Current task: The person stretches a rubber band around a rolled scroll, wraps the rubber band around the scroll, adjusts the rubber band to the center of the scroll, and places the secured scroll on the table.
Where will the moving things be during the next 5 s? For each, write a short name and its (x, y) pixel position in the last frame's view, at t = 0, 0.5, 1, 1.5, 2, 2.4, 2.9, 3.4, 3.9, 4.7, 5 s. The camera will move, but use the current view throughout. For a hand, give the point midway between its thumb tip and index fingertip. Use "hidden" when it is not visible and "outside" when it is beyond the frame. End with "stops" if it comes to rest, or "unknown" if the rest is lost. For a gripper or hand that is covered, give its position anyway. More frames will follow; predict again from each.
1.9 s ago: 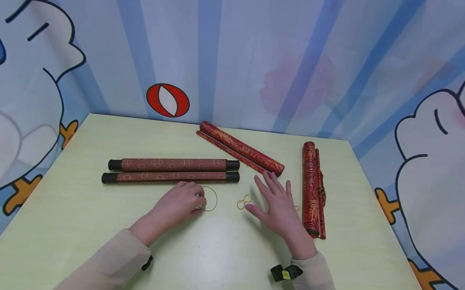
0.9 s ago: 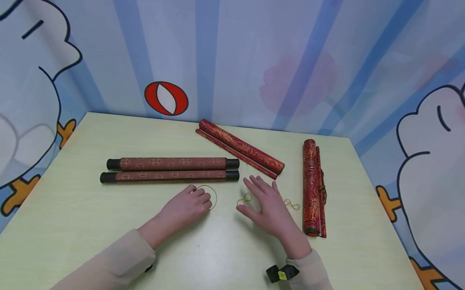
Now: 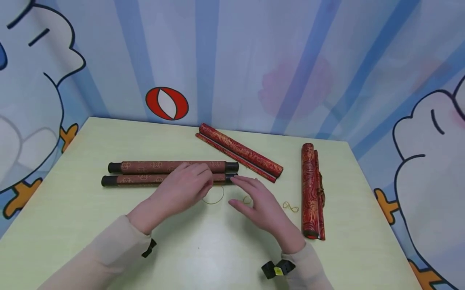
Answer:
yellow rubber band: (213, 193) (222, 184) (226, 181) (233, 180) (246, 175) (247, 176) (248, 177) (254, 181) (252, 179) (257, 184) (260, 185)
left hand: (211, 182) (220, 174) (221, 173) (222, 172) (220, 174) (218, 178) (218, 177) (209, 169) (199, 164) (188, 169) (186, 169)
right hand: (230, 186) (228, 176) (228, 178) (239, 170) (246, 162) (243, 164) (240, 171) (246, 168) (245, 174) (247, 178) (250, 180)

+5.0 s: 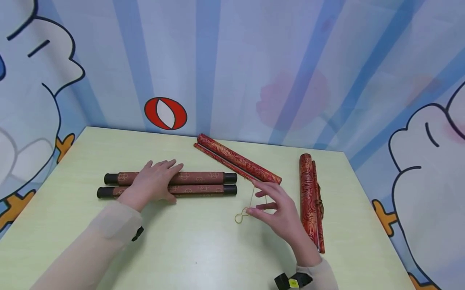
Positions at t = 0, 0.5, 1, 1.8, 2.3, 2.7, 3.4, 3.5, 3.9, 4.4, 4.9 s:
brown scroll with black end caps: (169, 184) (169, 184) (169, 183) (169, 183) (167, 180) (170, 174) (173, 167) (174, 166) (176, 164) (180, 161) (183, 159)
yellow rubber band: (259, 197) (258, 198) (257, 200) (257, 200) (258, 198) (261, 193) (256, 174) (255, 173) (252, 169) (253, 165) (256, 165)
left hand: (183, 180) (183, 181) (182, 182) (182, 183) (182, 180) (184, 175) (186, 167) (187, 166) (188, 165) (193, 162) (197, 162)
right hand: (249, 192) (248, 194) (247, 194) (247, 196) (247, 194) (250, 189) (251, 171) (250, 169) (248, 165) stops

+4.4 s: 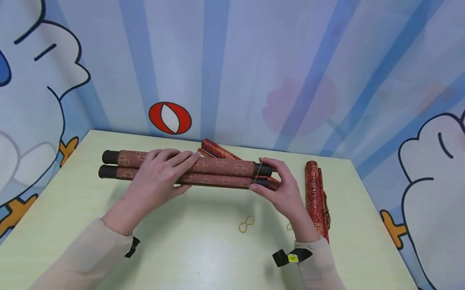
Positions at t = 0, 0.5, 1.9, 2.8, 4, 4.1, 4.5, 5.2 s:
brown scroll with black end caps: (185, 169) (188, 168) (192, 169) (192, 167) (199, 167) (199, 167) (196, 159) (199, 158)
left hand: (197, 169) (202, 170) (204, 170) (205, 168) (210, 168) (210, 167) (209, 160) (212, 158)
right hand: (254, 171) (255, 170) (253, 172) (259, 175) (248, 181) (246, 183) (247, 187) (234, 191)

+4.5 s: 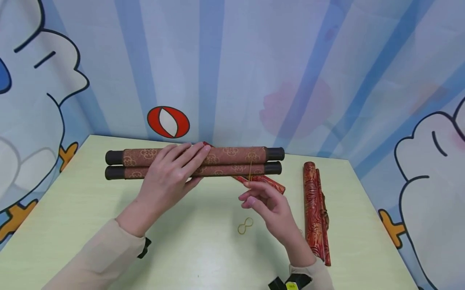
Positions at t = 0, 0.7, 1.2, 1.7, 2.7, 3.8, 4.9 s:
brown scroll with black end caps: (194, 162) (197, 161) (196, 161) (196, 164) (202, 167) (200, 171) (198, 176)
yellow rubber band: (250, 172) (249, 179) (246, 183) (248, 181) (265, 163) (269, 162) (265, 171)
left hand: (207, 162) (210, 161) (208, 161) (209, 165) (214, 167) (213, 170) (210, 174)
right hand: (245, 189) (233, 193) (248, 193) (248, 194) (265, 162) (271, 161) (261, 168)

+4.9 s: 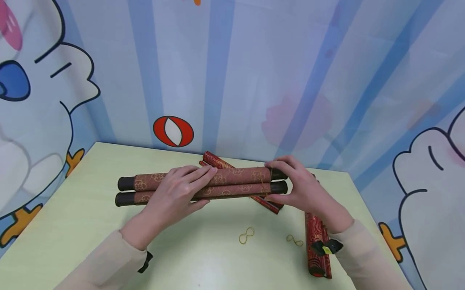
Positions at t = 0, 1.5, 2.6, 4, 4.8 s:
right hand: (264, 178) (270, 178) (266, 174) (270, 170) (265, 175)

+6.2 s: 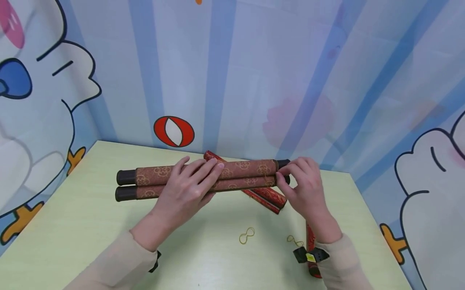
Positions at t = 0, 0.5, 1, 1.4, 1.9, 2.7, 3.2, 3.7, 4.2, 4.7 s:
brown scroll with black end caps: (204, 178) (203, 181) (201, 183) (203, 182) (203, 181) (208, 178) (207, 177) (212, 178) stops
yellow rubber band: (272, 174) (266, 177) (261, 181) (266, 180) (263, 181) (269, 179) (267, 181) (264, 182) stops
right hand: (276, 172) (267, 165) (258, 171) (264, 171) (259, 180) (262, 177) (262, 178) (261, 180) stops

